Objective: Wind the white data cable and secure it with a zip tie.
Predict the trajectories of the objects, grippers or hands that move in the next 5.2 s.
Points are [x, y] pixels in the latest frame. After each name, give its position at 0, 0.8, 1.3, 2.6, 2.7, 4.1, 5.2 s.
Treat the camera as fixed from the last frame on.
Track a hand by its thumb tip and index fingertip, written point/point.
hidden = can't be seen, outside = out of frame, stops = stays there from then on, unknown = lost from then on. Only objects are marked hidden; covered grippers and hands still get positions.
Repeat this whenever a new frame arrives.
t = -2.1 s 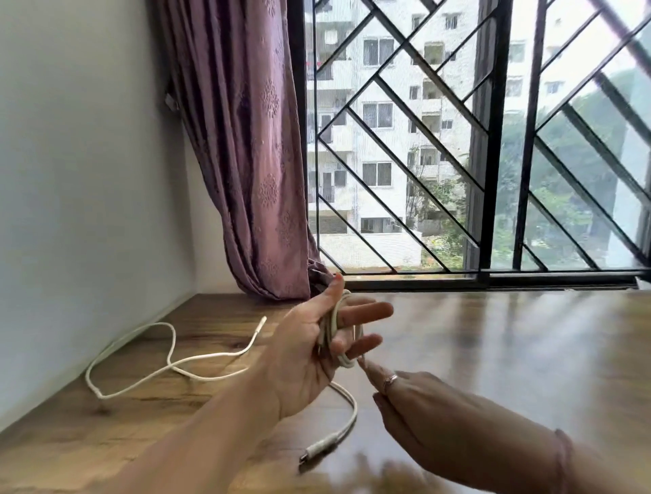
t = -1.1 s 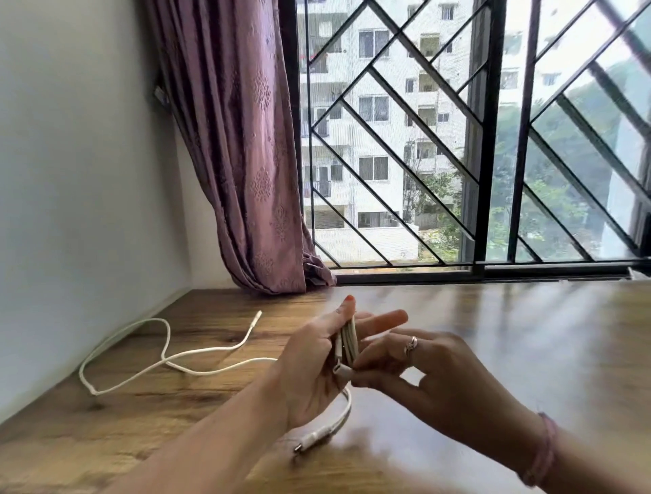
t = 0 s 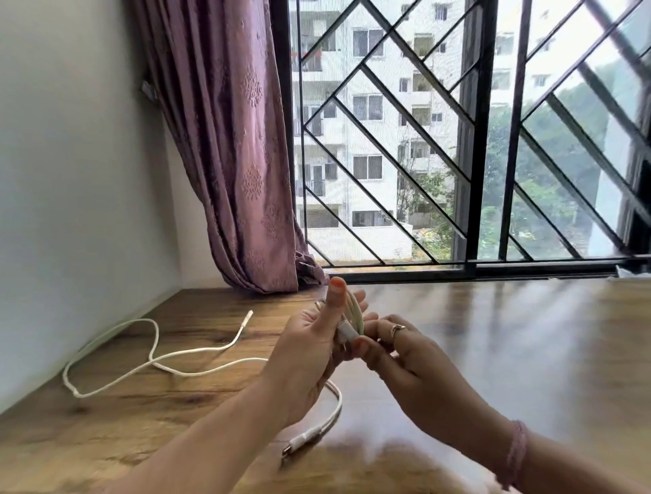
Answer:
white data cable: [348, 316] [366, 319] [363, 318] [395, 339] [396, 342] [396, 359] [403, 348]
left hand: [339, 284]/[367, 300] [381, 316]/[401, 319] [350, 279]/[349, 311] [376, 304]/[404, 320] [379, 307]/[403, 329] [369, 302]/[405, 340] [386, 315]/[397, 335]
right hand: [347, 343]/[344, 353] [363, 342]/[360, 364] [416, 279]/[385, 268] [401, 294]/[377, 295] [401, 295]/[377, 300] [383, 305]/[370, 308] [405, 302]/[391, 319]

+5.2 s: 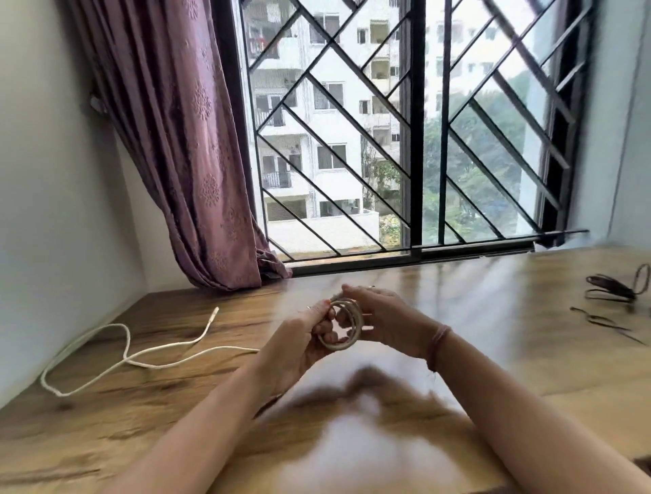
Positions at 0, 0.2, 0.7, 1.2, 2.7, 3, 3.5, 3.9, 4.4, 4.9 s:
white data cable: [342, 324] [357, 315] [381, 322] [387, 323] [378, 283] [371, 283] [366, 311] [368, 312] stops
black zip tie: [600, 320] [600, 320] [603, 320] [605, 320] [375, 275] [368, 273] [353, 280] [355, 279] [361, 279] [363, 280]
left hand: [328, 299]/[336, 315] [341, 293]/[350, 307] [368, 301]/[377, 316] [376, 300]/[388, 316] [380, 285]/[370, 267] [368, 284]/[365, 276] [351, 286]/[354, 287] [357, 288]/[353, 288] stops
right hand: [342, 287]/[332, 303] [385, 275]/[380, 286] [616, 298]/[619, 302] [603, 312]/[613, 306] [377, 285]/[391, 273] [369, 283]/[380, 272] [355, 297]/[357, 290] [368, 283]/[362, 279] [362, 290]/[364, 289] [366, 285]/[374, 285]

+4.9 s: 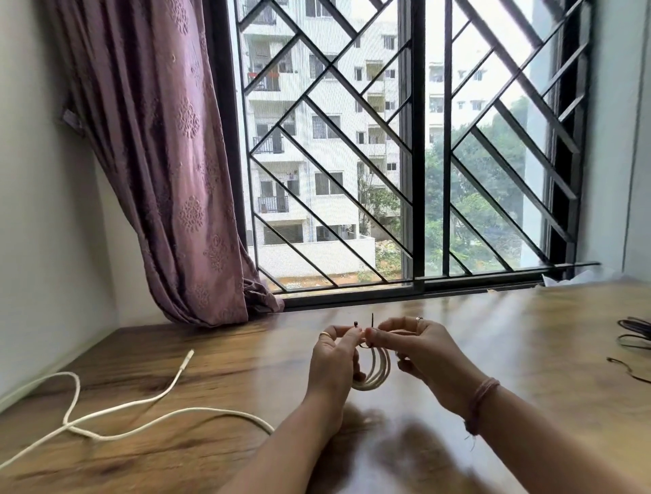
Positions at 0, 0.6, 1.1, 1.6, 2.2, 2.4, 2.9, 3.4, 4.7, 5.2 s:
black zip tie: [366, 332] [365, 337] [364, 338] [362, 339] [366, 338] [365, 337] [364, 337] [364, 337] [383, 342] [377, 342]
left hand: [357, 328]/[358, 335] [356, 329]/[356, 336] [359, 328]/[358, 337] [356, 326]/[356, 335] [361, 326]/[361, 337] [360, 326]/[361, 336] [359, 326]/[361, 336] [359, 325]/[361, 336] [389, 362]/[380, 350] [387, 353]/[376, 350]
right hand: [368, 333]/[376, 332] [367, 332]/[374, 327] [368, 331]/[367, 323] [365, 336]/[363, 323] [368, 336]/[365, 323] [366, 336]/[364, 324] [369, 336]/[364, 323] [367, 335]/[365, 323] [384, 337]/[376, 336] [379, 321]/[376, 325]

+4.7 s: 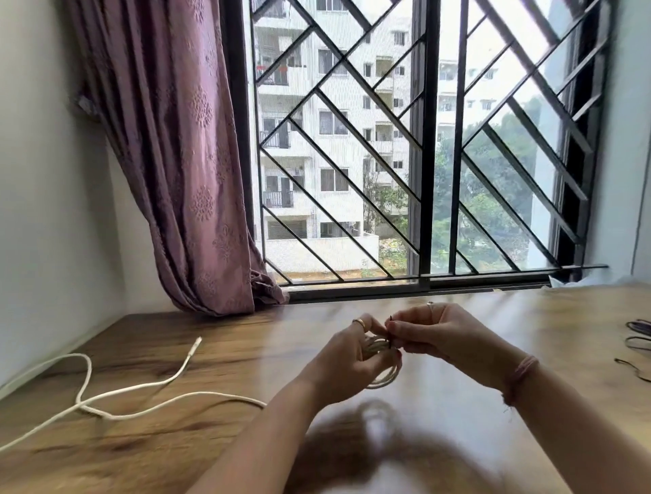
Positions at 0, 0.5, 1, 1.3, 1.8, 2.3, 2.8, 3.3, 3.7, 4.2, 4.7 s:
white data cable: [382, 363] [380, 366] [382, 375] [382, 374] [367, 359] [387, 365] [382, 379] [384, 383] [395, 389] [396, 390] [392, 380]
black zip tie: [391, 334] [385, 333] [391, 344] [393, 343] [378, 324] [389, 326] [385, 342] [389, 341] [400, 351] [400, 356] [393, 337]
left hand: [396, 353]/[388, 342] [394, 345]/[383, 342] [401, 352]/[388, 348] [399, 358]/[387, 348] [383, 335]/[370, 336] [385, 327]/[382, 335] [377, 340]/[392, 362] [389, 345]/[401, 358] [407, 367]/[405, 364] [416, 372]/[402, 337] [404, 347]/[394, 332]
right hand: [393, 329]/[384, 328] [387, 313]/[384, 316] [394, 333]/[391, 335] [395, 324]/[391, 329] [385, 310]/[382, 315] [400, 299]/[396, 303] [389, 321]/[384, 318] [403, 317]/[391, 315] [401, 330]/[395, 335] [398, 330]/[393, 333] [397, 305]/[393, 312]

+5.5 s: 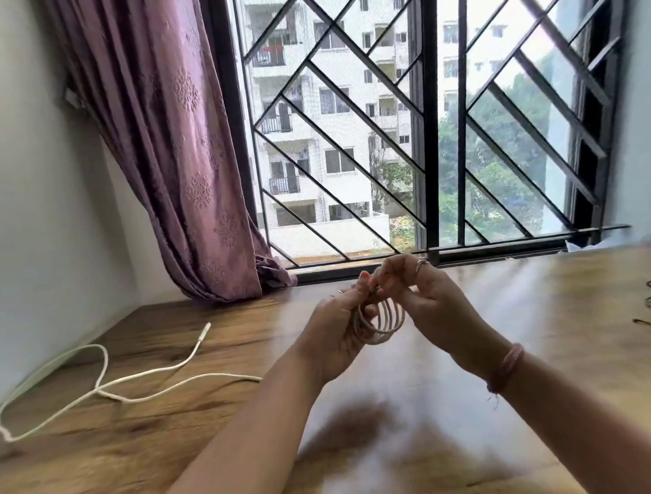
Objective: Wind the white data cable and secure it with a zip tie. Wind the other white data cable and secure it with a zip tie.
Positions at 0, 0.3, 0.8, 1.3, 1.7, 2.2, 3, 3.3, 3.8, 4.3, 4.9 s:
white data cable: [380, 317] [373, 313] [374, 318] [387, 326] [373, 310] [450, 315] outside outside stops
white data cable: [99, 389] [99, 389] [99, 389] [99, 389] [99, 389] [99, 389] [99, 389] [99, 389] [22, 468] hidden outside
black zip tie: [377, 289] [374, 294] [370, 301] hidden hidden hidden hidden hidden hidden hidden hidden
left hand: [371, 278]/[386, 284] [369, 275]/[386, 271] [366, 286]/[386, 291] [384, 295]/[392, 308] [376, 309]/[395, 308] [407, 320]/[413, 338] [401, 350]/[399, 355] [396, 359]/[394, 366] [300, 423]/[278, 404] outside [225, 407]/[250, 408]
right hand: [380, 281]/[377, 282] [366, 291]/[364, 293] [386, 310]/[375, 303] [384, 322]/[375, 308] [392, 310]/[377, 299] [494, 315]/[477, 310] outside outside outside [331, 442]/[313, 391] outside

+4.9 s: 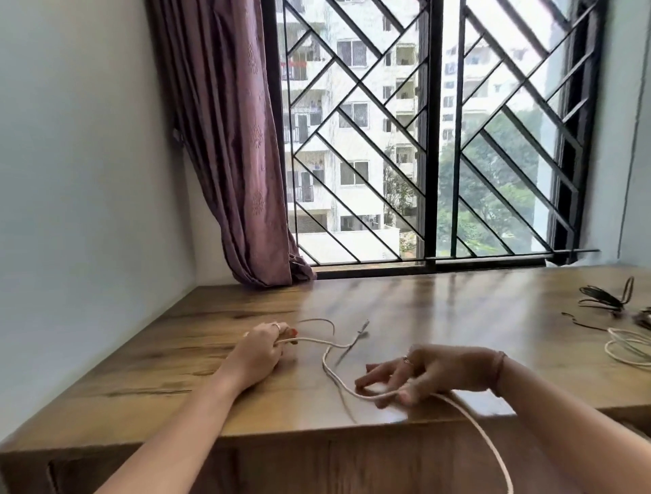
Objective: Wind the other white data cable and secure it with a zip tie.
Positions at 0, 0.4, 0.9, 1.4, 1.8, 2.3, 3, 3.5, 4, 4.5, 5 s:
white data cable: [334, 372] [338, 349] [326, 330] [384, 364] [395, 341] [360, 346] [313, 280] [301, 286] [298, 299] [309, 288] [292, 284]
left hand: [283, 337]/[298, 340] [302, 321]/[305, 339] [262, 287]/[287, 284] [305, 283]/[326, 324] [325, 296]/[328, 317] [279, 260]/[303, 263] [313, 272]/[335, 304] [296, 254]/[324, 258] [315, 273]/[320, 298] [316, 270]/[345, 295] [287, 255]/[316, 258]
right hand: [391, 398]/[375, 401] [356, 355]/[347, 335] [356, 262]/[345, 264] [320, 309]/[316, 302] [320, 300]/[325, 298] [313, 316]/[311, 331] [328, 274]/[323, 274] [319, 282]/[310, 291] [314, 297]/[305, 302] [333, 272]/[329, 279] [313, 342]/[301, 332]

